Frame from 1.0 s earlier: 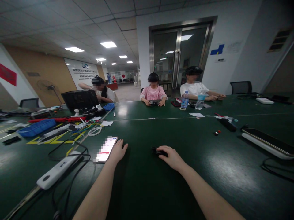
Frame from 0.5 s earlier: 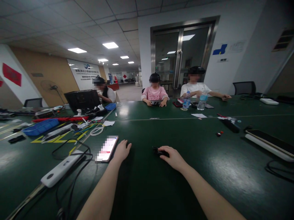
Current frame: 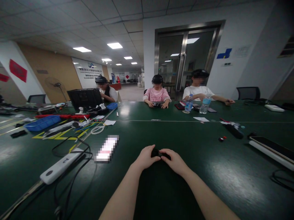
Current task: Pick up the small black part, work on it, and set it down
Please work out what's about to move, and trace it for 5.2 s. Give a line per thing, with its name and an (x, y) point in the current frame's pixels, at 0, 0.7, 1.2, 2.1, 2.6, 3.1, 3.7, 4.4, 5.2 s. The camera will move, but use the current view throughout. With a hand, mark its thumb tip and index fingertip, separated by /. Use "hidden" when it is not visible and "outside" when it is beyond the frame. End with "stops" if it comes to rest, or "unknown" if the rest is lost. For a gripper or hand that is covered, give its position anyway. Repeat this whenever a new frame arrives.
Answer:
tiny grey metallic part: (160, 153) (161, 151) (166, 148) (174, 143) (177, 143) (176, 144) (164, 150) (162, 152) (162, 152)
right hand: (163, 157)/(160, 151) (168, 152)/(164, 146) (163, 157)/(161, 152) (176, 146)/(175, 141) (179, 144)/(177, 140) (178, 145)/(179, 140) (166, 153)/(164, 148) (167, 158)/(163, 147) (167, 157)/(163, 148)

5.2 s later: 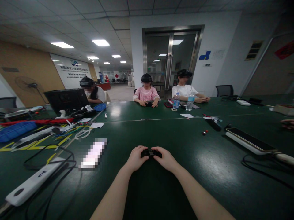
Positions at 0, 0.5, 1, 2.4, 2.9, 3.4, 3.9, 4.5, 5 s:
tiny grey metallic part: (151, 153) (151, 153) (150, 153) (163, 143) (165, 141) (165, 142) (152, 150) (149, 153) (150, 154)
right hand: (156, 157)/(152, 149) (155, 157)/(152, 149) (152, 157)/(151, 152) (165, 143)/(163, 140) (167, 142)/(166, 139) (166, 142)/(165, 139) (154, 152)/(153, 148) (151, 157)/(148, 153) (152, 158)/(149, 151)

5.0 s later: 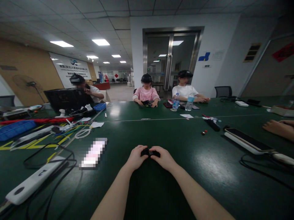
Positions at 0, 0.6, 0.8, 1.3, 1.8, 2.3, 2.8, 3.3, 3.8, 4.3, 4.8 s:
tiny grey metallic part: (150, 153) (151, 150) (151, 151) (151, 152) (151, 152) (151, 152) (151, 153) (152, 151) (157, 145) (162, 142) (164, 141)
right hand: (153, 157)/(150, 150) (159, 152)/(156, 142) (164, 148)/(161, 140) (164, 147)/(162, 140) (163, 147)/(162, 140) (162, 148)/(160, 142) (153, 156)/(152, 150) (154, 153)/(152, 149) (158, 148)/(157, 145) (163, 144)/(162, 140) (166, 143)/(165, 139)

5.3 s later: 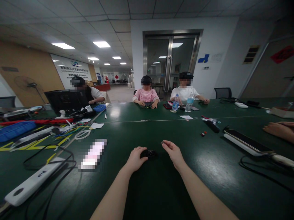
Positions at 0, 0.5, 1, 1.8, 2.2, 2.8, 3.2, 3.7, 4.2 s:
tiny grey metallic part: (162, 143) (159, 145) (150, 154) stops
right hand: (164, 145)/(164, 141) (161, 147)/(161, 143) (152, 157)/(150, 153) (164, 145)/(161, 142) (163, 146)/(161, 143) (162, 147)/(159, 144) (156, 152)/(154, 148) (153, 157)/(150, 152) (153, 157)/(151, 154)

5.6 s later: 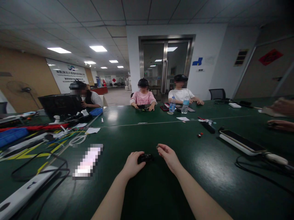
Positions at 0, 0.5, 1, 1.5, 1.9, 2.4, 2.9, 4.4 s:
tiny grey metallic part: (158, 147) (160, 146) (160, 147) (160, 147) (160, 146) (150, 155) (147, 159) (148, 157)
right hand: (159, 149)/(158, 145) (161, 147)/(160, 144) (162, 147)/(161, 144) (162, 147)/(161, 144) (162, 147)/(161, 144) (152, 157)/(150, 152) (149, 163)/(147, 158) (153, 156)/(149, 154)

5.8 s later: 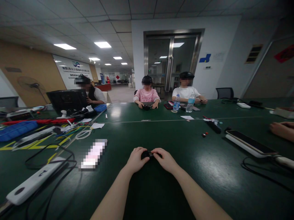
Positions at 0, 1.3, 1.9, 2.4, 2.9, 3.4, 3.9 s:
tiny grey metallic part: (151, 154) (156, 148) (162, 143) (166, 142) (165, 142) (158, 146) (150, 154)
right hand: (155, 155)/(151, 153) (157, 151)/(156, 148) (164, 144)/(163, 141) (168, 143)/(166, 140) (166, 143)/(166, 140) (159, 150)/(158, 145) (153, 159)/(151, 155)

